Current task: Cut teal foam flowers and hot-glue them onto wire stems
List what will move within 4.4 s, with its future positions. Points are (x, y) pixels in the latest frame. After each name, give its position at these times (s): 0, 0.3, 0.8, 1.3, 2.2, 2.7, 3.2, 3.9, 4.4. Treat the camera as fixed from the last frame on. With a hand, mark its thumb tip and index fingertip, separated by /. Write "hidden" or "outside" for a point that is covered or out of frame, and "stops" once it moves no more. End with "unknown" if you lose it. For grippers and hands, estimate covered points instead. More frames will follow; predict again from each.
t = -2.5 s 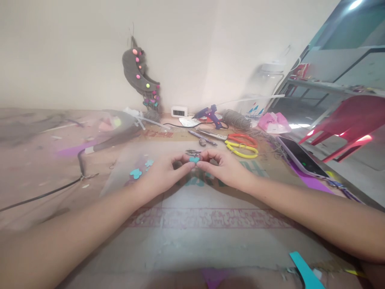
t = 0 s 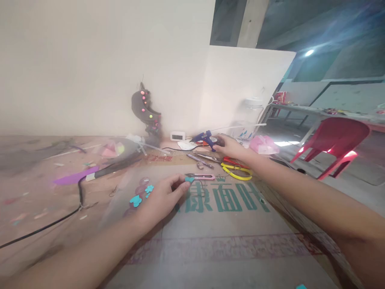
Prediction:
blue hot glue gun: (206, 137) (205, 136) (213, 133) (221, 173) (215, 182) stops
right hand: (214, 147)/(214, 138) (204, 142)/(206, 141) (210, 142)/(210, 146) (218, 180)/(219, 183) (212, 186)/(217, 188) (212, 184)/(219, 187) (213, 185)/(216, 187) (212, 185)/(214, 186) (212, 186)/(217, 189)

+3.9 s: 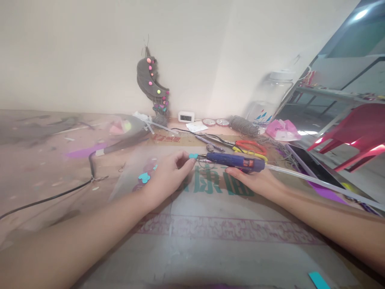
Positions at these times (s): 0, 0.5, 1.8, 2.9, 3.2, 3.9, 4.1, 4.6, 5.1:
blue hot glue gun: (234, 161) (234, 160) (232, 163) (223, 115) (215, 120) (216, 120) stops
teal foam flower: (194, 156) (194, 157) (194, 159) (198, 160) (198, 160) (198, 160) (198, 160) (197, 159) (200, 160)
left hand: (194, 160)/(188, 169) (195, 161)/(190, 170) (196, 162)/(192, 172) (199, 164)/(191, 172) (199, 163)/(191, 173) (199, 163)/(191, 173) (199, 163)/(192, 173) (198, 161)/(192, 171) (200, 162)/(199, 172)
right hand: (224, 168)/(226, 169) (224, 169)/(229, 172) (223, 171)/(233, 175) (223, 119)/(224, 120) (214, 126)/(215, 124) unknown

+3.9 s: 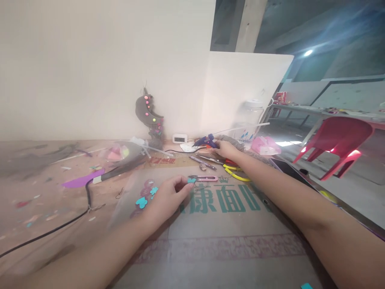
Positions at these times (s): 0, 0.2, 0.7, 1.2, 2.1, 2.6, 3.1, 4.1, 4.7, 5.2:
teal foam flower: (192, 181) (192, 180) (191, 179) (194, 180) (196, 199) (197, 198) (198, 194) (201, 188) stops
left hand: (193, 183)/(187, 194) (193, 183)/(187, 193) (192, 182)/(187, 192) (194, 182)/(194, 192) (195, 190)/(199, 172) (193, 189)/(203, 187) (193, 185)/(194, 190) (194, 184)/(193, 194) (196, 191)/(194, 199) (195, 193)/(193, 202)

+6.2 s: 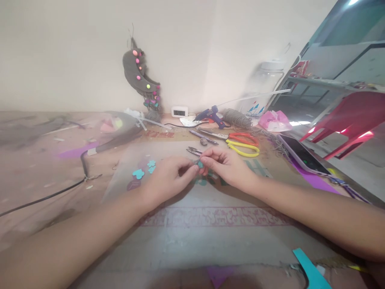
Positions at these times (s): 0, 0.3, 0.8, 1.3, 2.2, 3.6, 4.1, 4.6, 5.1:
left hand: (197, 168)/(190, 181) (196, 168)/(191, 180) (196, 168)/(190, 181) (196, 170)/(188, 182) (196, 166)/(189, 179) (189, 153)/(190, 155) (191, 155)/(192, 159) (186, 150)/(185, 161) (192, 155)/(195, 158)

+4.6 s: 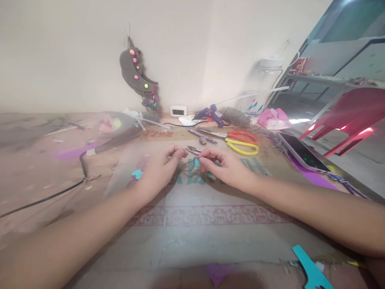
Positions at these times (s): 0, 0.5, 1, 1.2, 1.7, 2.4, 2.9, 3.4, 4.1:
left hand: (185, 149)/(184, 161) (191, 154)/(194, 157) (194, 159)/(194, 166) (193, 158)/(193, 167) (192, 156)/(194, 164) (194, 162)/(195, 164) (192, 162)/(193, 166) (191, 153)/(196, 157) (192, 158)/(191, 168)

